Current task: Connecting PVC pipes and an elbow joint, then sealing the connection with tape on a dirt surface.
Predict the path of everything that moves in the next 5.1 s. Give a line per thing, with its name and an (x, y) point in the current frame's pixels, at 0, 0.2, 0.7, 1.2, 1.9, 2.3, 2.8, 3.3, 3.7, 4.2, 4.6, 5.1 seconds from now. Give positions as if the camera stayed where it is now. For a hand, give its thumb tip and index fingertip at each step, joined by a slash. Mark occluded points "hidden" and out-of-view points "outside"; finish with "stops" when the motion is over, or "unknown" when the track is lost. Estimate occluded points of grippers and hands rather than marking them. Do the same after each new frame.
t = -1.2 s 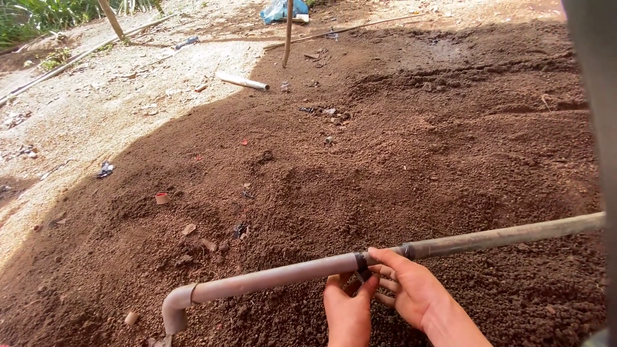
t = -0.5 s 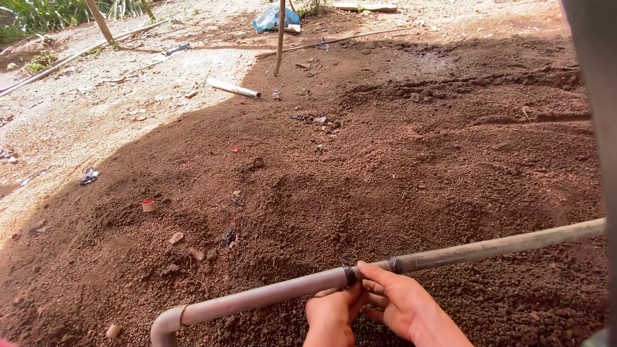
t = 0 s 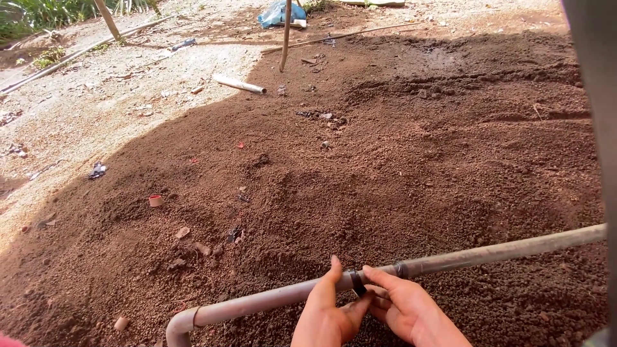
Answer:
grey PVC pipe with elbow joint: (399, 270) (398, 270) (398, 270) (398, 264) (400, 262) (400, 263) (404, 262) (398, 269) (397, 262) (398, 267) (399, 271) (408, 280)
roll of black tape: (359, 286) (358, 288) (353, 279) (346, 249) (349, 251) (349, 248) (352, 247) (354, 267) (358, 290) (367, 288) (363, 304) (373, 316)
left hand: (331, 254)/(346, 281) (341, 256)/(354, 284) (347, 263)/(353, 275) (347, 258)/(348, 268) (360, 259)/(359, 293) (361, 245)/(342, 242) (347, 243)/(331, 235) (356, 267)/(333, 269) (334, 274)/(345, 281) (363, 286)/(331, 281) (334, 303)/(341, 277) (352, 305)/(360, 287)
right hand: (364, 268)/(372, 274) (364, 269)/(370, 273) (364, 267)/(367, 273) (363, 261)/(362, 270) (363, 265)/(365, 266) (361, 267)/(359, 267) (357, 270)/(359, 268) (361, 295)/(356, 283) (362, 272)/(352, 273) (355, 267)/(356, 281) (355, 281)/(360, 280) (352, 288)/(363, 300)

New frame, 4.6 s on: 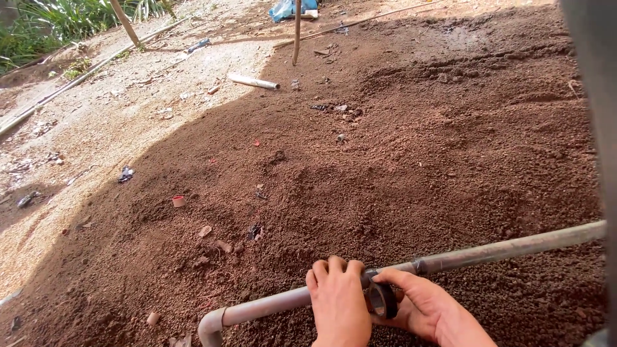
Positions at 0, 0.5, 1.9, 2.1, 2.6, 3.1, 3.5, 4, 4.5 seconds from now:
grey PVC pipe with elbow joint: (418, 266) (428, 275) (429, 278) (428, 271) (427, 271) (418, 264) (416, 262) (430, 254) (415, 298)
roll of black tape: (382, 300) (392, 313) (400, 318) (398, 310) hidden hidden hidden (423, 337) hidden
left hand: (353, 299)/(359, 273) (371, 301)/(379, 283) (398, 271)/(376, 290) (404, 257)/(379, 282) (394, 254)/(373, 283) (381, 251)/(369, 269) (391, 248)/(372, 272) (396, 231)/(384, 261) (390, 276)/(369, 302)
right hand: (373, 277)/(378, 276) (369, 284)/(382, 296) (384, 320)/(364, 299) (393, 279)/(383, 291) (388, 283)/(378, 305) (369, 251)/(382, 297) (469, 272)/(450, 271) (428, 311)/(428, 326) (517, 260)/(565, 280)

